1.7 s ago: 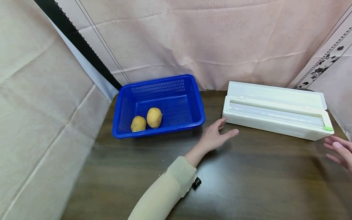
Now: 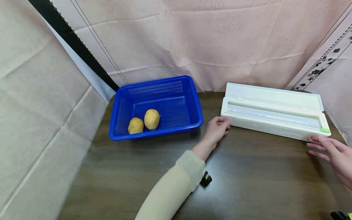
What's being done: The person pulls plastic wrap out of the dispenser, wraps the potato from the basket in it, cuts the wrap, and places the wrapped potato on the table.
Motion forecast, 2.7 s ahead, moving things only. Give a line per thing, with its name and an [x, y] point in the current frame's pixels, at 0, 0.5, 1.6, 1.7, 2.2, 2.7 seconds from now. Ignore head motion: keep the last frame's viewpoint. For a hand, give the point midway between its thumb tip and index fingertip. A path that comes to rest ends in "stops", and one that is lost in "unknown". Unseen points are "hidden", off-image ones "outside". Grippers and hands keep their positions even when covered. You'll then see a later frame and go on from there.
right hand: [315, 139] [314, 138] [319, 137] [319, 138] [319, 138] [320, 134]

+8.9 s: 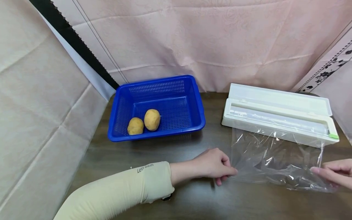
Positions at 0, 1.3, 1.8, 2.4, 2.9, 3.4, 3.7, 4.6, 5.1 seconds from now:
clear plastic wrap sheet: [277, 156] [272, 166] [271, 169] [269, 171] [270, 173] [268, 173] [268, 172] [267, 172] [264, 170]
left hand: [231, 175] [215, 193] [213, 195] [213, 196] [218, 191] [219, 193] [220, 192] [222, 183] [221, 169]
right hand: [324, 175] [310, 216] outside outside unknown

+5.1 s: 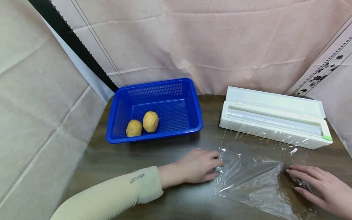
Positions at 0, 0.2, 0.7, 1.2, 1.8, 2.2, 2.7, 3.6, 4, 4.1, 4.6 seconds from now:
yellow potato: [134, 129] [134, 129] [134, 129] [134, 129] [134, 129] [134, 129] [135, 130] [135, 129] [136, 126] [136, 124] [136, 114]
left hand: [218, 170] [216, 164] [202, 149] [179, 129] [148, 117] [140, 118] [138, 121] [138, 124] [138, 123] [138, 122] [137, 112]

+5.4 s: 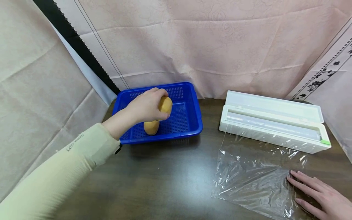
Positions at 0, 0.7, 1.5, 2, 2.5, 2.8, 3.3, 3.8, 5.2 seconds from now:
yellow potato: [164, 106] [204, 114] [240, 133] [263, 148] [265, 158] [266, 163] [268, 172] [268, 174] [266, 171]
left hand: [167, 106] [204, 116] [240, 135] [259, 151] [267, 161] [269, 167] [271, 172] [278, 175] [251, 178]

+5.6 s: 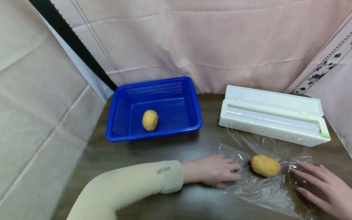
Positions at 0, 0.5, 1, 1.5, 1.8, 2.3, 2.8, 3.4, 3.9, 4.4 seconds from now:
left hand: [231, 183] [223, 194] [219, 194] [219, 192] [218, 190] [220, 188] [219, 186] [223, 175] [224, 180] [221, 184]
right hand: [292, 181] [287, 200] [284, 215] [282, 215] [284, 212] [285, 208] [288, 203] [293, 194] [293, 191] [290, 195]

